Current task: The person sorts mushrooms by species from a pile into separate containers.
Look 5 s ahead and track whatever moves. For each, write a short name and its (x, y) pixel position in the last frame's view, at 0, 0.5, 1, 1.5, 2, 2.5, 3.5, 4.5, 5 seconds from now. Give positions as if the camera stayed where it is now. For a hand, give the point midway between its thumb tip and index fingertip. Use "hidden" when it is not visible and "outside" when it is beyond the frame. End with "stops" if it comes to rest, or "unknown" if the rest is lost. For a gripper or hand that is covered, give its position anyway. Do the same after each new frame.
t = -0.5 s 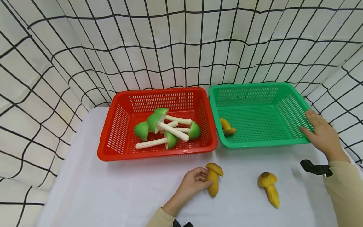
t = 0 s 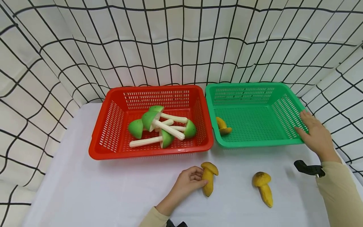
yellow mushroom with a tan cap: (208, 178) (208, 178) (211, 178) (219, 170) (232, 150) (235, 130) (242, 126) (244, 131) (249, 131)
left hand: (200, 177) (200, 177) (202, 177) (210, 170) (222, 152) (225, 132) (234, 128) (236, 127) (240, 128)

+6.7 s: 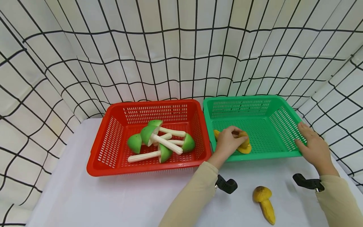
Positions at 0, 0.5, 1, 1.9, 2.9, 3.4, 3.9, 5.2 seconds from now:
yellow mushroom with a tan cap: (243, 141) (239, 139) (233, 137) stops
yellow mushroom with a dark-spotted cap: (265, 202) (265, 202) (265, 202) (265, 202) (264, 206) (270, 203) (270, 195) (251, 152)
left hand: (238, 134) (240, 138) (258, 176) (255, 192) (255, 196) (259, 192) (258, 182) (237, 143)

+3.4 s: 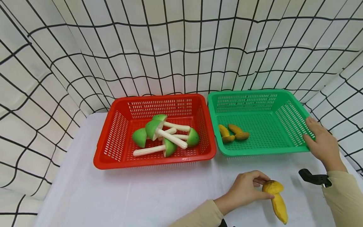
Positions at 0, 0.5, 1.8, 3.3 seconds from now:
yellow mushroom with a dark-spotted cap: (276, 199) (276, 190) (257, 147) (241, 137)
left hand: (264, 188) (263, 178) (242, 139) (231, 132)

